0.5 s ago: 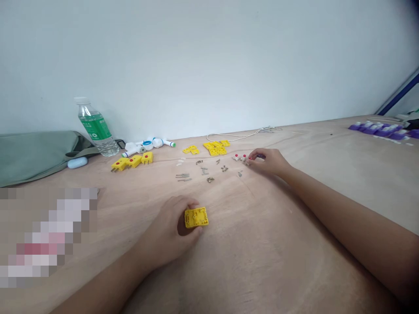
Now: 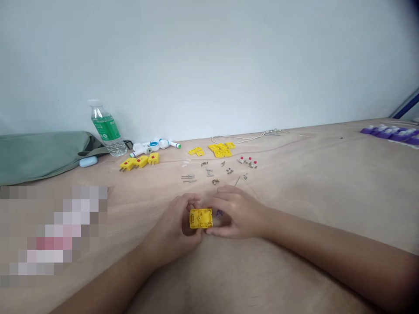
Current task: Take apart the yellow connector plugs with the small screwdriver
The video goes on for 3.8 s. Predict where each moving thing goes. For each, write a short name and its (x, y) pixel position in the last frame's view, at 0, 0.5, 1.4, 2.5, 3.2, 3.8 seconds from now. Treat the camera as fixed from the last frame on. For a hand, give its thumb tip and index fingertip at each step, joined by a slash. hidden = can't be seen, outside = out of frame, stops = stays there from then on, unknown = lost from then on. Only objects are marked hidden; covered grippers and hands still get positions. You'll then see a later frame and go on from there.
small purple-handled screwdriver: (223, 208) (238, 184) hidden (223, 190) (216, 195) (213, 201)
open yellow plug shell: (201, 218) (211, 219) (233, 145) hidden hidden hidden
yellow plug with red button: (153, 159) (153, 159) hidden (208, 226) stops
left hand: (195, 227)/(202, 203) (194, 236)/(205, 214) (164, 164)/(165, 161) (211, 232)/(199, 217) (211, 239)/(211, 222) (213, 241)/(205, 226)
right hand: (211, 233)/(201, 209) (225, 220)/(204, 210) (238, 145)/(240, 142) (225, 191)/(204, 182) (216, 199)/(216, 185) (204, 195)/(221, 193)

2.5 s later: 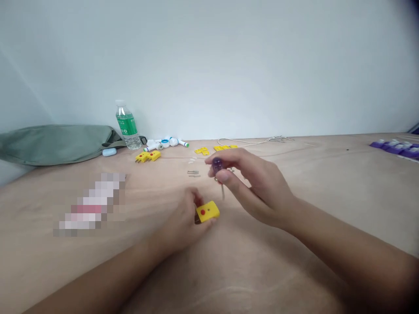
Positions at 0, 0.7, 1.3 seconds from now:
small purple-handled screwdriver: (219, 173) (216, 184) (213, 187)
left hand: (210, 217)/(200, 203) (209, 222)/(210, 209) (211, 224)/(205, 212)
right hand: (221, 174)/(207, 167) (216, 187)/(216, 176) (206, 181)/(220, 182)

